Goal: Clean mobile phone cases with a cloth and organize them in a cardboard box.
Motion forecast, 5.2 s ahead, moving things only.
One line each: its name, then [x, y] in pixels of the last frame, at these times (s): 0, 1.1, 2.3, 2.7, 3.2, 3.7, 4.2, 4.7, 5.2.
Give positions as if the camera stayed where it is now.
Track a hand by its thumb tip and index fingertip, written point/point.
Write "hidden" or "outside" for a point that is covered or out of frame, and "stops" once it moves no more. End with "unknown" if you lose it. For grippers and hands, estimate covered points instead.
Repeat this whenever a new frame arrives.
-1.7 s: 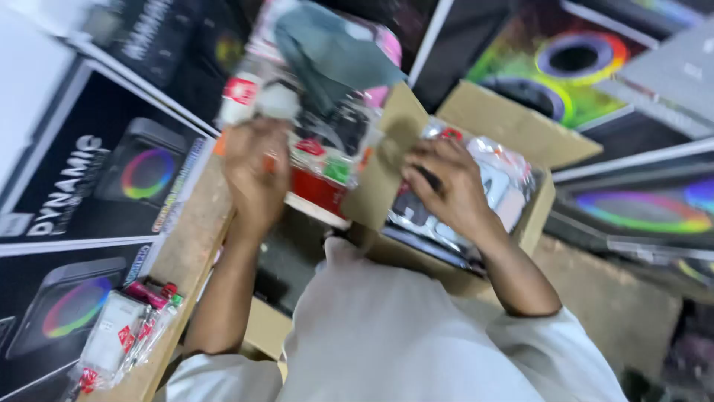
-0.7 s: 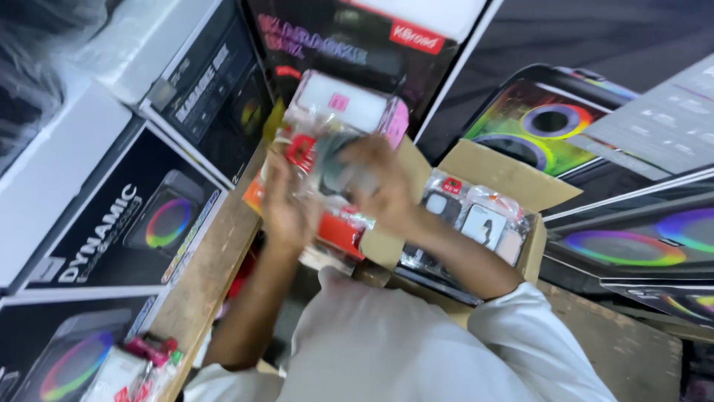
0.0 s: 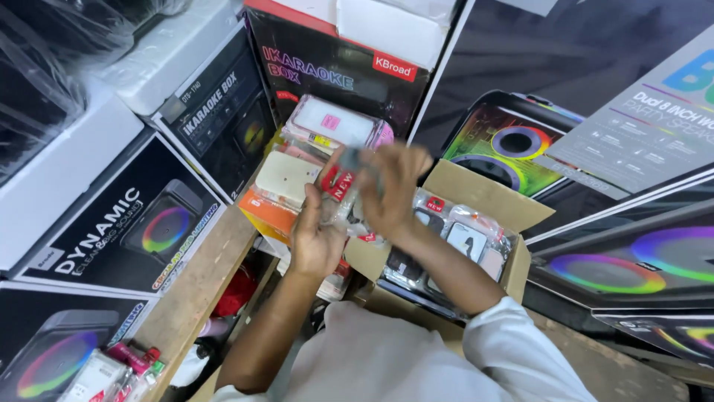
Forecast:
grey-blue cleaning cloth: [357, 163] [412, 185] [350, 194] [354, 193] [380, 157] [336, 223] [359, 255] [344, 235] [401, 167]
black patterned phone case in clear bag: [348, 201] [358, 147] [357, 246] [360, 247] [361, 236] [356, 236] [344, 203] [365, 223] [351, 234]
left hand: [307, 185]/[341, 156] [283, 175]/[284, 147] [326, 213]/[361, 208] [323, 202]/[362, 201] [326, 196]/[371, 185] [310, 175]/[355, 191] [314, 152]/[352, 146] [310, 177]/[360, 185] [312, 199]/[331, 195]
right hand: [358, 179]/[357, 156] [399, 189]/[412, 174] [350, 219]/[350, 192] [353, 214]/[355, 189] [379, 183]/[375, 156] [340, 239]/[339, 229] [350, 277]/[348, 275] [347, 250]/[339, 240] [400, 180]/[401, 172]

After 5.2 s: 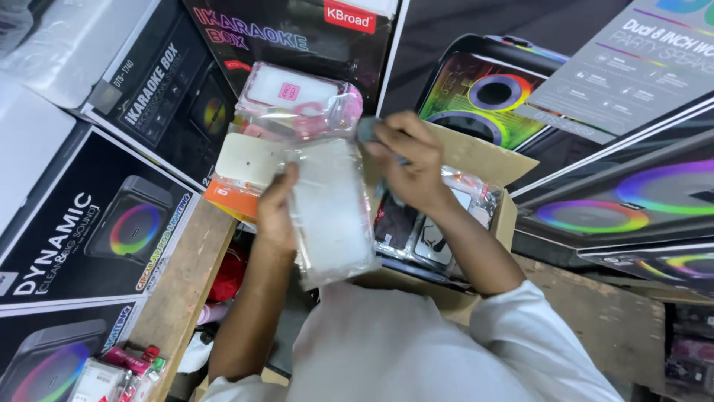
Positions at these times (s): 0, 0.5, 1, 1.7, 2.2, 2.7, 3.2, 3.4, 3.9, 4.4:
grey-blue cleaning cloth: [369, 132] [358, 171] [360, 205] [343, 245] [414, 172] [350, 195] [331, 213] [329, 195] [344, 177] [338, 186]
black patterned phone case in clear bag: [330, 207] [332, 208] [319, 199] [328, 179] [326, 151] [331, 161] [338, 183] [347, 180] [329, 197] [330, 196]
left hand: [283, 175]/[303, 167] [279, 160]/[311, 152] [266, 152]/[297, 135] [275, 142]/[296, 127] [263, 148]/[304, 115] [249, 164]/[308, 135] [273, 179]/[320, 151] [296, 188]/[348, 184] [277, 192]/[342, 171] [286, 182]/[349, 174]
right hand: [370, 146]/[371, 137] [363, 186]/[368, 174] [369, 213]/[370, 212] [343, 254]/[343, 248] [402, 157]/[421, 138] [346, 214]/[335, 198] [335, 235]/[321, 222] [324, 215]/[315, 198] [345, 196]/[338, 171] [334, 216]/[330, 184]

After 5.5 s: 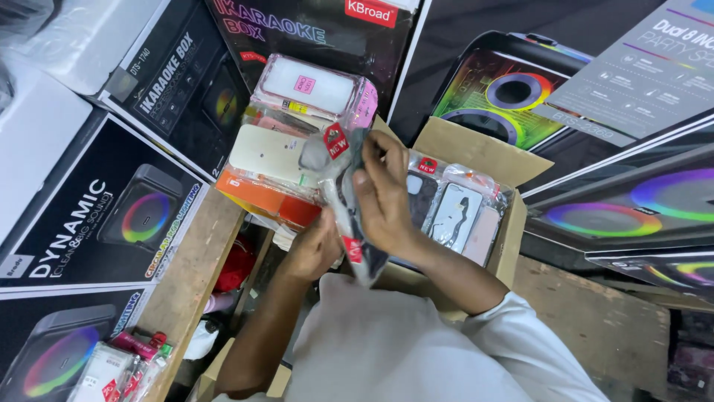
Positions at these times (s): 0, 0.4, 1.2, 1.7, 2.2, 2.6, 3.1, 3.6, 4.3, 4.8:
grey-blue cleaning cloth: [357, 151] [326, 176] [291, 117] [304, 136] [304, 136] [304, 136] [304, 136] [304, 136] [304, 136] [345, 144]
black patterned phone case in clear bag: [350, 212] [318, 215] [218, 193] [349, 173] [453, 251] [512, 242] [520, 245] [526, 237] [478, 228] [478, 228]
clear phone case in pink bag: [316, 88] [316, 88] [316, 88] [316, 88] [316, 88] [316, 88] [316, 88] [316, 88] [338, 105] [272, 28]
left hand: [320, 210]/[344, 212] [281, 194]/[325, 192] [188, 187]/[217, 176] [331, 176]/[333, 163] [427, 266]/[445, 242] [486, 256]/[505, 231] [496, 271]/[507, 240] [432, 201]/[453, 178] [326, 125]/[343, 81] [271, 100]/outside
right hand: [359, 173]/[355, 143] [318, 205]/[313, 172] [279, 143]/[279, 126] [376, 192]/[392, 144] [452, 266]/[477, 242] [503, 254]/[522, 238] [498, 266]/[512, 245] [454, 228]/[464, 205] [289, 182]/[297, 138] [293, 156]/[299, 141]

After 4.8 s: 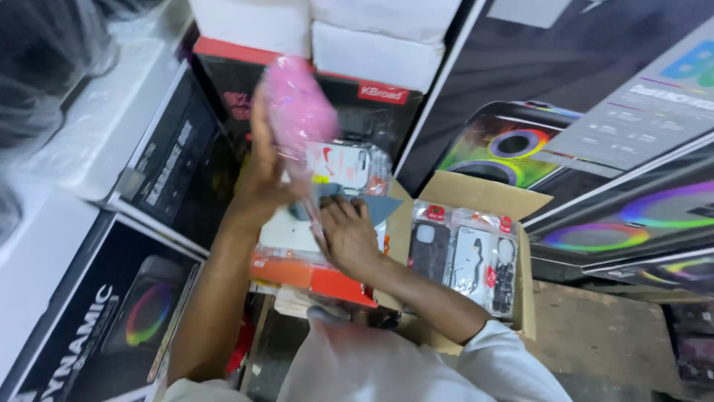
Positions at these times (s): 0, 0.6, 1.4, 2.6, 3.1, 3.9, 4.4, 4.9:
grey-blue cleaning cloth: [351, 205] [285, 220] [320, 187] [301, 213] [292, 211] [340, 226] [347, 246] [343, 253]
clear phone case in pink bag: [296, 123] [308, 181] [325, 219] [314, 242] [318, 240] [306, 230] [301, 221] [309, 225]
left hand: [317, 191]/[267, 82] [267, 200]/[292, 181] [278, 210]/[313, 193] [283, 221]/[296, 226] [265, 224]/[299, 204] [246, 202]/[298, 182] [230, 200]/[269, 179] [243, 199]/[287, 180]
right hand: [314, 227]/[317, 212] [295, 250]/[278, 214] [321, 210]/[309, 176] [307, 232]/[292, 210] [304, 229]/[288, 202] [344, 234]/[323, 216] [357, 266]/[334, 247] [351, 276]/[330, 256]

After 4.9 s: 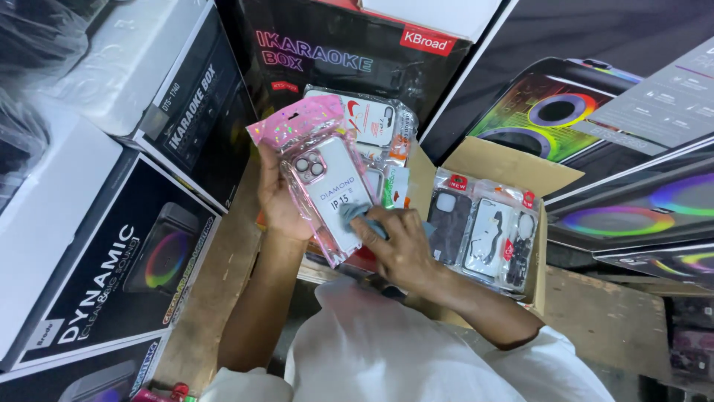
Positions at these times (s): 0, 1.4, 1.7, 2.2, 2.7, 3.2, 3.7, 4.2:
grey-blue cleaning cloth: [359, 216] [330, 204] [377, 172] [385, 198] [371, 213] [389, 224] [415, 181] [372, 162]
clear phone case in pink bag: [326, 184] [349, 204] [349, 212] [319, 189] [291, 164] [328, 145] [332, 154] [344, 157]
left hand: [260, 152]/[306, 135] [281, 180]/[337, 167] [280, 185]/[330, 154] [267, 153]/[298, 142] [237, 128]/[263, 112] [238, 148]/[284, 108] [265, 164]/[291, 127] [281, 180]/[356, 144]
right hand: [370, 241]/[350, 219] [345, 230]/[324, 203] [389, 199]/[373, 170] [394, 213]/[368, 200] [390, 228]/[361, 213] [379, 226]/[380, 205] [394, 177]/[429, 168] [365, 193]/[366, 167]

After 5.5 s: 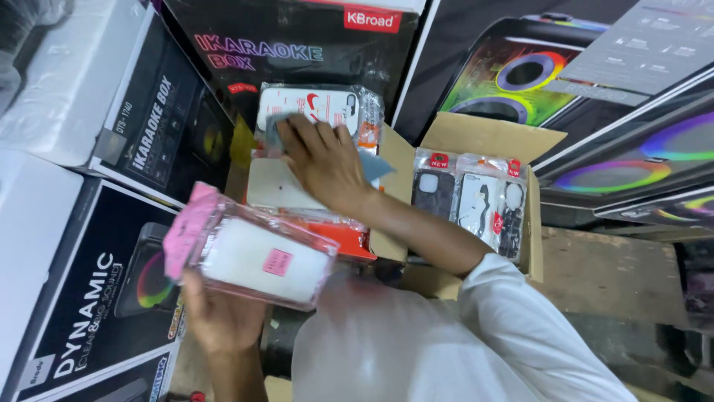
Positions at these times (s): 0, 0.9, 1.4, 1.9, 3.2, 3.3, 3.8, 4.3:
grey-blue cleaning cloth: [318, 143] [325, 145] [325, 145] [325, 145] [325, 145] [325, 145] [305, 143] [454, 100]
clear phone case in pink bag: [257, 251] [493, 206] [507, 204] [498, 204] [492, 189] stops
left hand: [189, 276]/[211, 222] [459, 247]/[471, 199] [470, 226]/[478, 196] [470, 225]/[481, 205] [225, 192]/[237, 199] [253, 186]/[252, 186] [322, 230]/[321, 169] [322, 228]/[330, 156]
right hand: [282, 154]/[283, 118] [479, 240]/[490, 212] [506, 232]/[515, 206] [495, 244]/[496, 217] [449, 171]/[454, 180] [425, 168]/[426, 167] [326, 141]/[308, 113] [493, 85]/[495, 73]

